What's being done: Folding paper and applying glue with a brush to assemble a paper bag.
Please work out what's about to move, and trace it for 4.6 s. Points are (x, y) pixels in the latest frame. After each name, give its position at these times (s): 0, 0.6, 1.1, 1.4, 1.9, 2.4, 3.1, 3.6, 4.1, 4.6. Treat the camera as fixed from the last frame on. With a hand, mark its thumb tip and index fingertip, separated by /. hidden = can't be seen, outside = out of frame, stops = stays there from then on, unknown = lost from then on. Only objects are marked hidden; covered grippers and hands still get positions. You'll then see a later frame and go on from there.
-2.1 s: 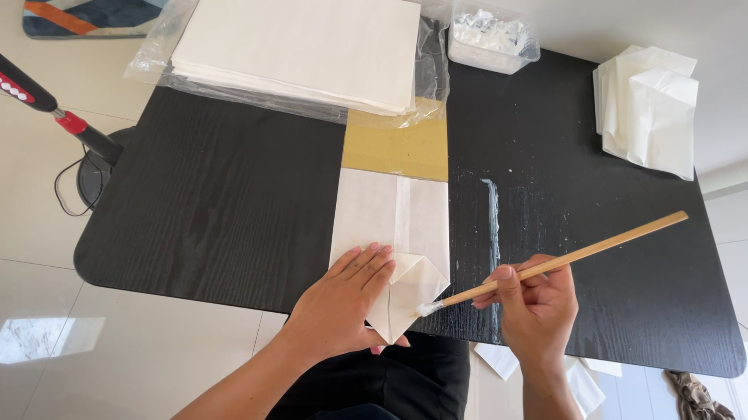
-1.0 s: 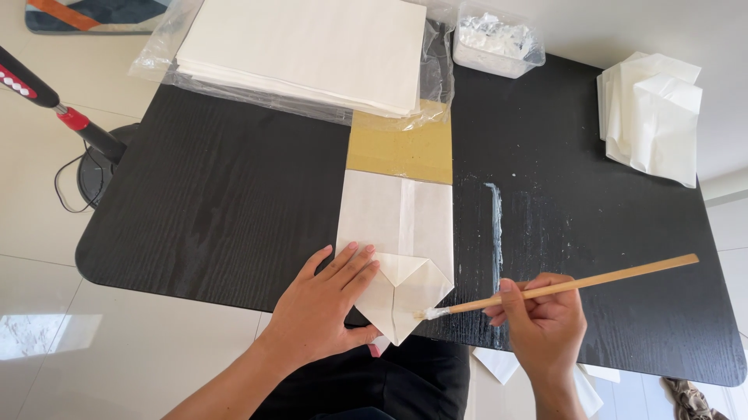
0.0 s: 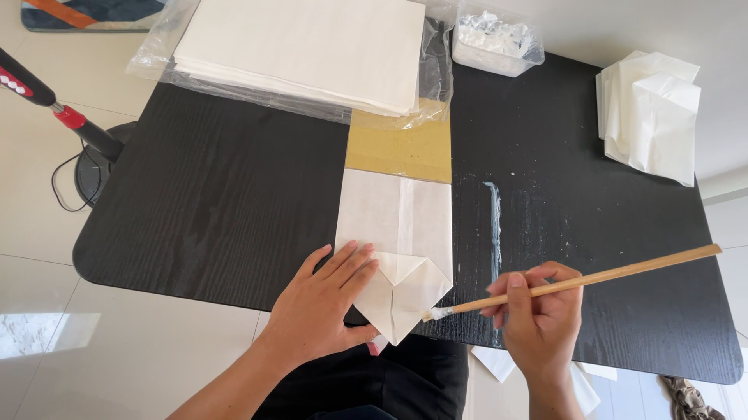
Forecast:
long wooden glue brush: (570, 283) (509, 263) (557, 282) (526, 283) (559, 307) (560, 304) (554, 303) (539, 309) (552, 316) (545, 292)
left hand: (382, 329)/(375, 262) (382, 337)/(376, 262) (379, 347)/(373, 264) (378, 338)/(372, 263) (378, 341)/(372, 264) (378, 343)/(373, 263) (376, 342)/(371, 264) (376, 342)/(371, 265) (382, 338)/(371, 265) (387, 338)/(372, 264)
right hand: (520, 276)/(533, 278) (468, 272)/(460, 279) (502, 291)/(498, 297) (447, 295)/(462, 292) (469, 310)/(485, 310) (487, 313)/(496, 305) (463, 310)/(477, 313) (453, 317)/(470, 321) (463, 321)/(475, 328) (484, 297)/(495, 298)

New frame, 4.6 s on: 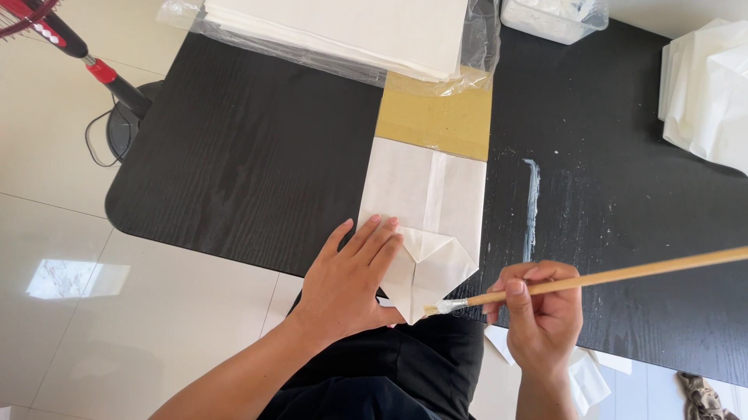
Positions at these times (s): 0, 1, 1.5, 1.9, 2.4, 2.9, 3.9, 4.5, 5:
long wooden glue brush: (587, 280) (580, 251) (579, 248) (585, 248) (577, 252) (545, 245) (527, 252) (526, 256) (574, 272)
left hand: (408, 314)/(399, 237) (406, 316)/(399, 237) (413, 307)/(399, 239) (411, 312)/(400, 239) (397, 321)/(399, 240) (395, 318)/(400, 239) (396, 312)/(398, 240) (393, 317)/(397, 239) (392, 321)/(397, 240)
right hand: (518, 281)/(529, 282) (493, 268)/(507, 261) (496, 262)/(508, 257) (498, 266)/(508, 257) (488, 268)/(498, 257) (458, 264)/(465, 257) (437, 264)/(443, 257) (436, 267)/(447, 256) (471, 268)/(477, 260)

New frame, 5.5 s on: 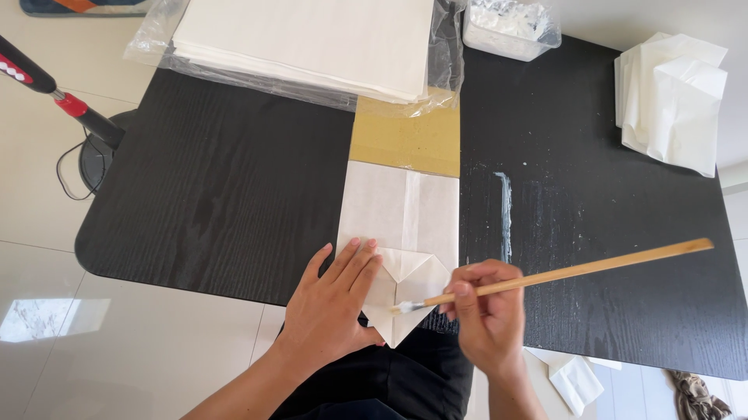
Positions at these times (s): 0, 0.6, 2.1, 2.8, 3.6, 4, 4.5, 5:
long wooden glue brush: (552, 275) (519, 277) (557, 270) (564, 277) (543, 281) (664, 220) (607, 36) (565, 54)
left hand: (383, 338)/(377, 259) (385, 334)/(378, 258) (391, 329)/(380, 258) (392, 327)/(379, 258) (392, 331)/(379, 258) (388, 336)/(379, 259) (406, 294)/(379, 259) (411, 286)/(397, 256)
right hand: (463, 282)/(468, 274) (439, 290)/(447, 282) (475, 280)/(484, 275) (492, 286)/(495, 281) (464, 298)/(470, 287) (647, 200)/(665, 205) (570, 25)/(568, 23) (535, 48)/(554, 27)

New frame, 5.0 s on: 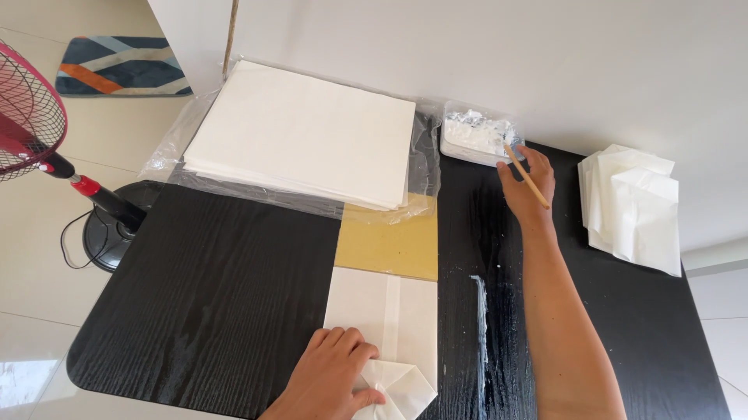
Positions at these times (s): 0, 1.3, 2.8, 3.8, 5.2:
long wooden glue brush: (526, 175) (523, 185) (526, 192) (535, 163) (527, 161)
white paper bag: (383, 335) (361, 387) outside outside outside
yellow cardboard template: (388, 240) (389, 270) (374, 356) stops
left hand: (389, 395)/(377, 359) outside outside/(339, 357) outside/(341, 360) outside
right hand: (501, 165)/(517, 147) (392, 246)/(423, 227) (520, 221)/(529, 220) (567, 177)/(569, 170) (387, 315)/(414, 290)

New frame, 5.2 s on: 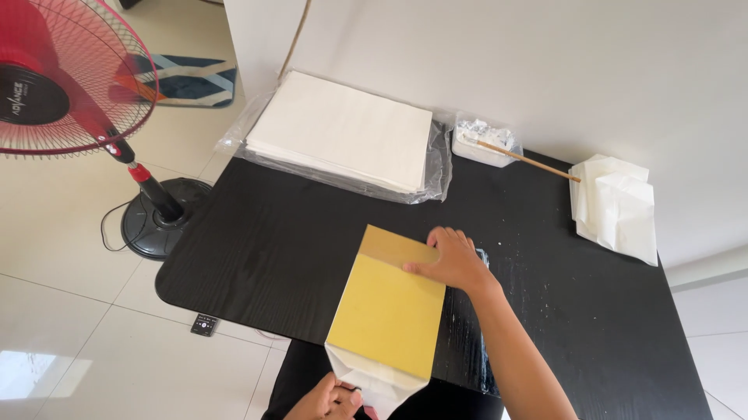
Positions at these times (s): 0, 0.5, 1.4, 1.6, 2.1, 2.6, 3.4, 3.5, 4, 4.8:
white paper bag: (376, 381) (355, 323) (321, 289) (223, 281) (315, 287) (550, 290) (617, 228) (620, 231) stops
yellow cardboard template: (390, 303) (446, 325) (465, 287) (454, 286) (378, 267) stops
left hand: (360, 396)/(355, 385) (354, 332)/(339, 322) (262, 293)/(259, 306) (154, 288)/(156, 292) (261, 271)/(258, 290) (454, 289)/(459, 252) (324, 267)/(320, 271) (326, 265)/(321, 270) (338, 210)/(333, 197) (357, 176)/(348, 173)
right hand: (407, 266)/(429, 251) (516, 334)/(514, 347) (533, 290)/(531, 304) (524, 262)/(526, 274) (455, 215)/(444, 199) (620, 289)/(619, 286) (650, 238)/(659, 248) (653, 237)/(664, 248) (625, 272)/(643, 266) (636, 363)/(610, 362)

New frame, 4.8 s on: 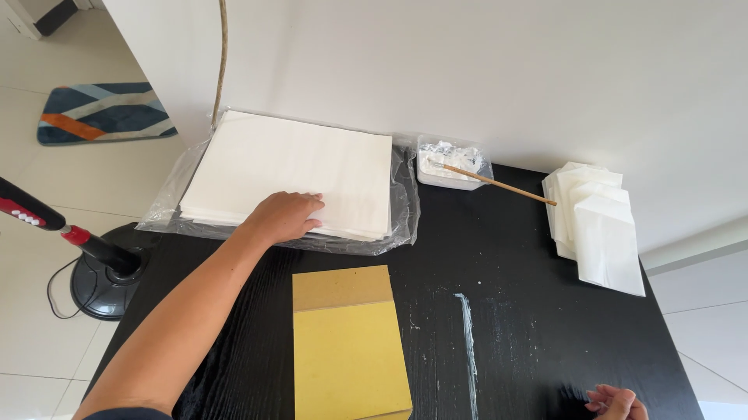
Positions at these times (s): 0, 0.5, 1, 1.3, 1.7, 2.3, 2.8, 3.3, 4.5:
yellow cardboard template: (349, 348) (349, 348) (349, 348) (351, 357) (417, 344) (381, 349) (382, 349) (384, 346) (375, 339)
white paper sheet: (294, 170) (294, 170) (225, 305) (210, 329) (218, 343) (296, 359) (315, 363) stops
left hand: (317, 223)/(306, 221) (306, 208)/(294, 219) (225, 393)/(212, 401) outside/(191, 396) outside (287, 416)/(280, 369) (298, 413)/(285, 370) (307, 407)/(296, 360) (311, 410)/(300, 362)
right hand: (632, 391)/(606, 389) (617, 380)/(595, 384) outside/(423, 379) (402, 408)/(396, 397) (476, 400)/(472, 378) outside/(408, 409) (421, 419)/(417, 409) (423, 417)/(419, 407) (414, 410)/(409, 401)

